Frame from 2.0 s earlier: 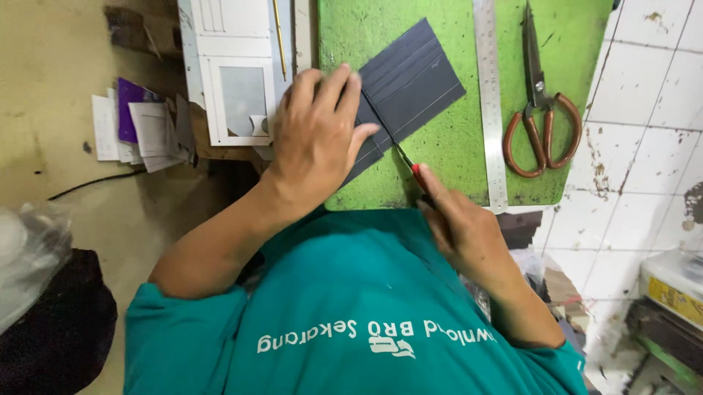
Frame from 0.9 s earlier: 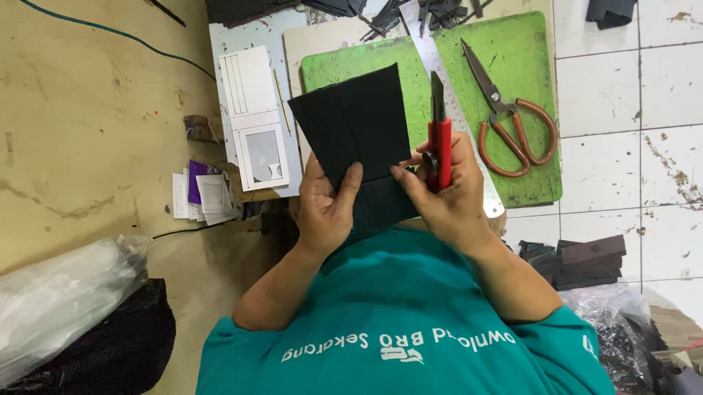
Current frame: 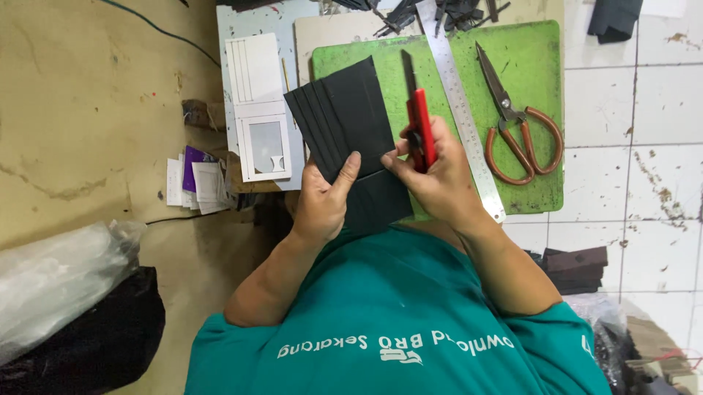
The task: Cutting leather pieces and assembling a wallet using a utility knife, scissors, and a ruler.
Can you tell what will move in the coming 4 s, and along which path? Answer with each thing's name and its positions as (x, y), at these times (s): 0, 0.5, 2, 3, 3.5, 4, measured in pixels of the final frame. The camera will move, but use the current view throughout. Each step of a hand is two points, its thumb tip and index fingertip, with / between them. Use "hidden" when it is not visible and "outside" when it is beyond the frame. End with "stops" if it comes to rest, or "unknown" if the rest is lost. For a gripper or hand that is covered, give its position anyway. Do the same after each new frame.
black leather wallet panel: (351, 148) (341, 143) (343, 137) stops
red utility knife: (418, 115) (377, 86) (495, 185) (430, 234) (395, 229) (395, 228)
steel ruler: (460, 108) (460, 108) (461, 117) (379, 130) (358, 138) (358, 135)
left hand: (356, 153)/(351, 129) (342, 150)/(322, 117) (370, 164)/(354, 117) (372, 170)/(344, 109) (369, 175)/(338, 97) (370, 172)/(340, 97)
right hand: (383, 158)/(404, 132) (362, 137)/(371, 110) (478, 194)/(502, 187) (420, 246)/(430, 207) (397, 240)/(403, 203) (396, 239)/(403, 202)

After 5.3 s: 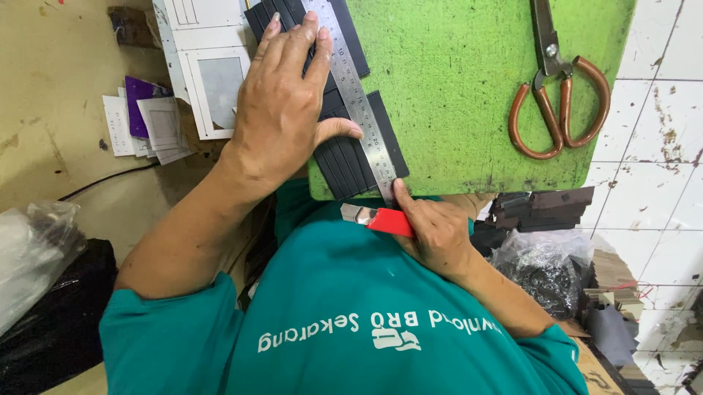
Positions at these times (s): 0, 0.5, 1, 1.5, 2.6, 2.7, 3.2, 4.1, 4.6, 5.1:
red utility knife: (384, 221) (385, 220) (384, 217) (386, 215) (386, 215) (386, 215) (445, 186) outside (378, 110) (380, 110)
steel ruler: (355, 101) (354, 100) (354, 99) (349, 88) stops
left hand: (364, 137)/(327, 32) (364, 135)/(327, 31) (363, 138)/(327, 30) (365, 139)/(326, 33) (365, 139)/(325, 33) (368, 136)/(326, 33) (379, 133)/(327, 34) (361, 113)/(329, 35) (373, 130)/(330, 36) (375, 135)/(331, 39)
right hand: (388, 226)/(398, 184) (388, 226)/(398, 183) (389, 219)/(398, 182) (391, 219)/(399, 182) (389, 219)/(398, 183) (390, 220)/(398, 184) (421, 204)/(439, 157) (365, 60)/outside (413, 175)/(391, 121) (420, 173)/(394, 114)

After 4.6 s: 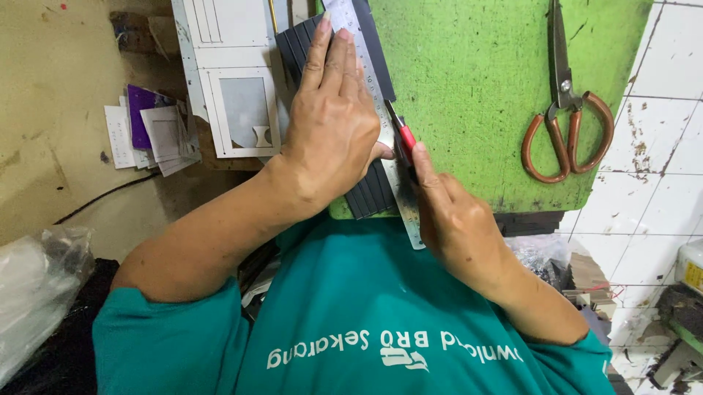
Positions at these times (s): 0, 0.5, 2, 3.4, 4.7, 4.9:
black leather wallet panel: (349, 112) (354, 111) (353, 116) (355, 119) (342, 123) (340, 125)
red utility knife: (406, 138) (411, 139) (422, 120) (444, 90) (415, 168) (412, 164)
steel ruler: (377, 115) (377, 116) (378, 123) (379, 127) stops
left hand: (397, 154)/(360, 64) (398, 159)/(361, 67) (399, 161)/(348, 97) (395, 160)/(362, 86) (399, 182)/(370, 83) (398, 182)/(370, 86)
right hand: (436, 199)/(422, 151) (445, 199)/(427, 146) (434, 180)/(435, 129) (426, 134)/(458, 78) (419, 208)/(429, 174) (423, 211)/(424, 169)

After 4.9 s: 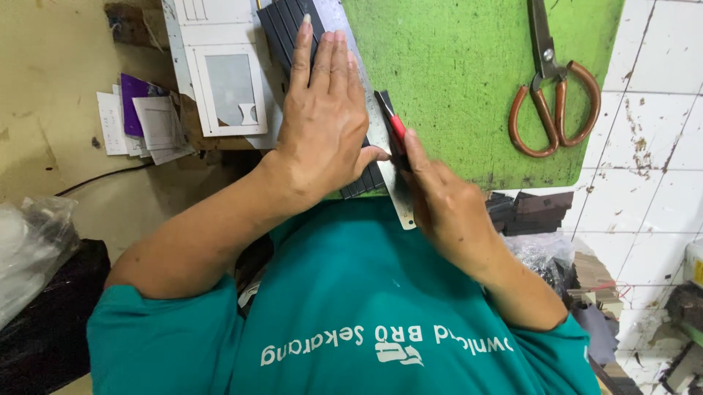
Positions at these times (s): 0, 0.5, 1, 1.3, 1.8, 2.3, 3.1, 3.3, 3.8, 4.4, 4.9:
red utility knife: (399, 132) (425, 212) (407, 135) (400, 131) (412, 170) (449, 187) (397, 129) (396, 130) (483, 145) (495, 79) (404, 195)
left hand: (388, 156)/(355, 54) (391, 152)/(355, 52) (392, 159)/(357, 57) (390, 158)/(355, 55) (393, 156)/(357, 52) (394, 157)/(356, 53) (388, 157)/(357, 52) (390, 159)/(356, 55) (388, 166)/(350, 69) (372, 179)/(340, 105) (357, 165)/(334, 101)
right hand: (412, 181)/(410, 134) (443, 258)/(437, 222) (419, 185)/(424, 141) (412, 179)/(415, 133) (439, 229)/(424, 175) (457, 240)/(465, 199) (424, 187)/(407, 134) (430, 200)/(406, 138) (460, 189)/(488, 151) (485, 106)/(509, 47) (394, 220)/(419, 205)

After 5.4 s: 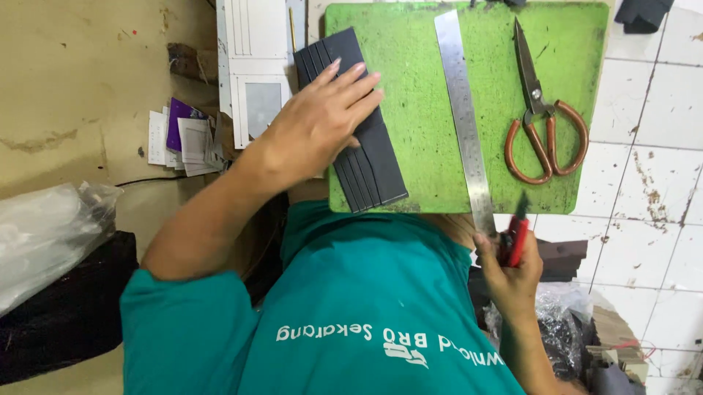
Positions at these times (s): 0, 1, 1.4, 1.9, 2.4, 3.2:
black leather wallet panel: (351, 121) (328, 140) (332, 137) (335, 132) stops
red utility knife: (517, 235) (447, 231) (452, 225) (413, 233) stops
steel ruler: (467, 132) (428, 123) (440, 115) (395, 128) (396, 126) (397, 123)
left hand: (351, 142)/(380, 94) (328, 130)/(321, 109) (385, 150)/(377, 107) (391, 145)/(394, 107) (392, 148)/(396, 105) (398, 150)/(395, 101)
right hand: (479, 240)/(497, 245) (431, 232)/(448, 197) (436, 229)/(452, 194) (413, 240)/(421, 207) (414, 237)/(424, 203) (411, 235)/(425, 201)

